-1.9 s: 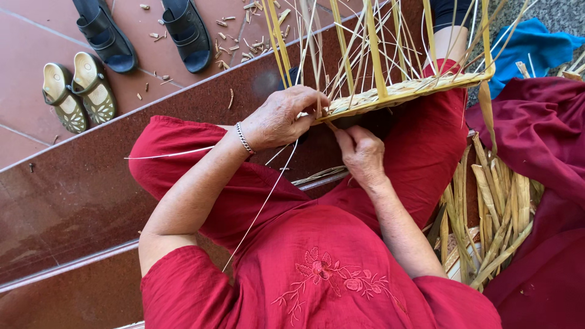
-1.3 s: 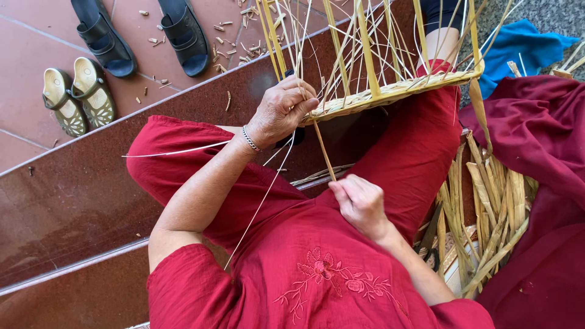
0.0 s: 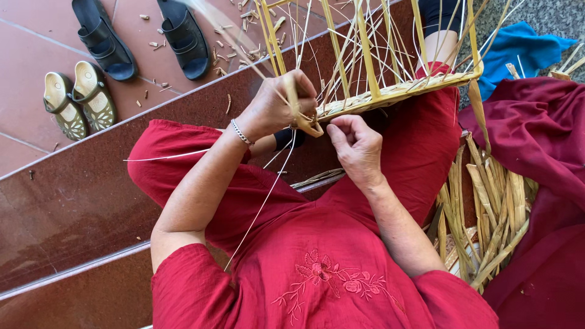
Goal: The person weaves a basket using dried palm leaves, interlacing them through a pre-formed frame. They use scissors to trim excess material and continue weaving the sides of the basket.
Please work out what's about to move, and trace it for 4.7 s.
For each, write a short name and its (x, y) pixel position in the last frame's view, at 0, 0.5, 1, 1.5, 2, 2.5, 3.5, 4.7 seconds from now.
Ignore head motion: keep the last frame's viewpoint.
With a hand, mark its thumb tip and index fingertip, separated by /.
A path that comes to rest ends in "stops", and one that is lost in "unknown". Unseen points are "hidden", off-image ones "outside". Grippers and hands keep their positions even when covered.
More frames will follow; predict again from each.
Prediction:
flat dried palm leaf strip: (302, 114) (309, 115) (303, 121) (339, 137) (318, 128) (353, 134) (325, 118) (313, 101)
left hand: (315, 104)/(310, 97) (322, 113)/(314, 99) (321, 117)/(322, 106) (312, 106)/(324, 94) (316, 121)/(322, 90) (320, 119)/(319, 113) (315, 90)/(320, 81) (331, 108)/(338, 100)
right hand: (330, 125)/(334, 125) (323, 117)/(335, 124) (322, 125)/(332, 123) (357, 155)/(356, 148) (323, 136)/(327, 137) (374, 142)/(372, 145) (358, 109)/(344, 124) (334, 117)/(343, 119)

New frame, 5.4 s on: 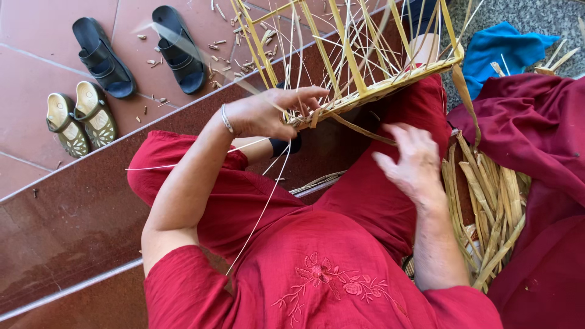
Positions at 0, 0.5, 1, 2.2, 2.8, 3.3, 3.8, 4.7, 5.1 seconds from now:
flat dried palm leaf strip: (361, 130) (333, 127) (340, 124) (335, 135) (322, 118) (332, 121) (337, 136) (356, 128) (366, 125)
left hand: (298, 131)/(328, 93) (319, 120)/(321, 109) (319, 104)/(312, 107) (316, 104)/(323, 91) (324, 111)/(319, 101) (323, 111)/(327, 104) (310, 109)/(324, 102) (322, 116)/(318, 112) (304, 123)/(325, 104)
right hand: (379, 154)/(389, 132) (335, 130)/(338, 132) (354, 131)/(363, 135) (348, 112)/(347, 139) (329, 114)/(340, 117) (324, 121)/(336, 117) (352, 157)/(349, 149) (363, 123)/(364, 127) (397, 127)/(384, 128)

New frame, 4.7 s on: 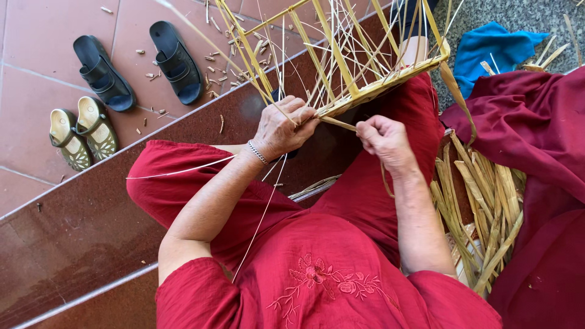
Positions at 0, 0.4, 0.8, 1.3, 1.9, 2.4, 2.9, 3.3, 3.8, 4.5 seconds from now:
yellow wire basket frame: (335, 57) (333, 54) (328, 53) (329, 55) (330, 55) (328, 52) (330, 55) (332, 52) (332, 52) (320, 48)
flat dried palm leaf strip: (352, 129) (360, 125) (322, 124) (312, 113) (314, 114) (313, 119) (352, 132) (331, 118) (339, 124) (331, 128)
left hand: (316, 119)/(312, 115) (298, 126)/(317, 107) (286, 107)/(299, 83) (315, 87)/(317, 82) (328, 109)/(324, 100) (323, 110)/(329, 105) (318, 121)/(326, 115) (326, 115)/(329, 112) (325, 102)/(325, 106) (338, 98)/(345, 91)
right hand: (358, 123)/(359, 128) (389, 126)/(377, 128) (338, 140)/(340, 158) (349, 108)/(351, 111) (334, 111)/(348, 113) (330, 117)/(338, 118) (371, 145)/(376, 144) (331, 123)/(341, 124) (346, 127)/(355, 131) (337, 141)/(340, 139)

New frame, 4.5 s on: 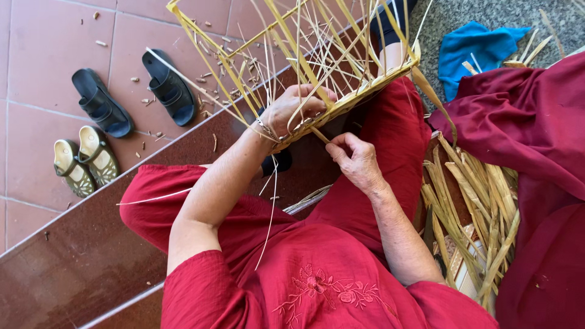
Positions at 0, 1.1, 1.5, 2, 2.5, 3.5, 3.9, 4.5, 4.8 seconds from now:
flat dried palm leaf strip: (322, 136) (361, 165) (315, 114) (296, 101) (298, 109) (336, 135) (318, 122) (332, 130) (358, 142)
left hand: (325, 106)/(332, 99) (286, 107)/(296, 112) (307, 119)/(299, 90) (298, 92)/(300, 90) (314, 115)/(311, 110) (309, 113)/(313, 109) (307, 138)/(313, 110) (313, 126)/(313, 120) (269, 123)/(277, 121)
right hand: (329, 148)/(332, 146) (347, 148)/(339, 136) (329, 136)/(332, 148) (324, 121)/(330, 118) (319, 119)/(330, 120) (357, 147)/(359, 144) (321, 133)/(323, 130) (344, 139)/(345, 141) (362, 131)/(352, 126)

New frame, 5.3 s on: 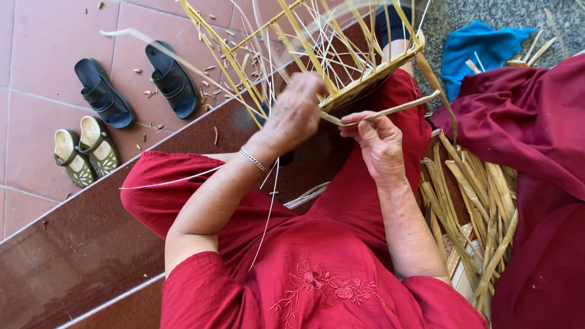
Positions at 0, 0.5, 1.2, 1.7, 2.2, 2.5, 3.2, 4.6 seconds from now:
flat dried palm leaf strip: (379, 113) (325, 116) (308, 100) (317, 121) (305, 112) (306, 102) (308, 102) (335, 111)
left hand: (315, 104)/(322, 96) (312, 88)/(313, 82) (314, 89)/(315, 90) (315, 110)/(313, 107) (306, 102)/(315, 98) (321, 95)/(320, 91) (326, 101)/(324, 92) (328, 91)/(322, 103)
right hand: (365, 123)/(357, 117) (341, 128)/(342, 137) (330, 112)/(338, 111) (329, 111)/(340, 109) (332, 108)/(339, 109) (331, 109)/(339, 109) (332, 109)/(340, 106) (338, 111)/(350, 114)

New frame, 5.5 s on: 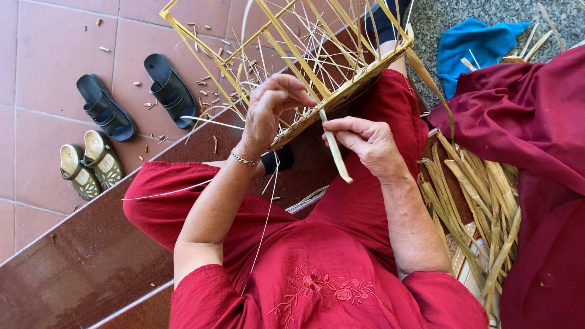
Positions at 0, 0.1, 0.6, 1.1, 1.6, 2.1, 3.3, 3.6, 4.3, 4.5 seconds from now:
yellow wire basket frame: (297, 60) (296, 60) (295, 61) (294, 60) (293, 58) (284, 45) (277, 46) (285, 46) stops
flat dried palm leaf strip: (335, 151) (336, 140) (313, 108) (305, 98) (306, 101) (334, 113) (333, 119) (321, 102) (346, 119) (343, 103)
left hand: (286, 91)/(298, 87) (278, 84)/(293, 82) (309, 105)/(314, 89) (313, 95)/(311, 90) (316, 99)/(313, 93) (300, 101)/(310, 85) outside (311, 105)/(303, 92) (303, 104)/(306, 90) (285, 92)/(294, 77)
right hand: (335, 132)/(327, 124) (333, 129)/(328, 123) (322, 105)/(322, 114) (324, 109)/(333, 110) (322, 112)/(329, 107) (344, 115)/(347, 118) (347, 135)/(354, 113) (323, 109)/(330, 105) (343, 108)/(337, 100) (343, 109)/(337, 103)

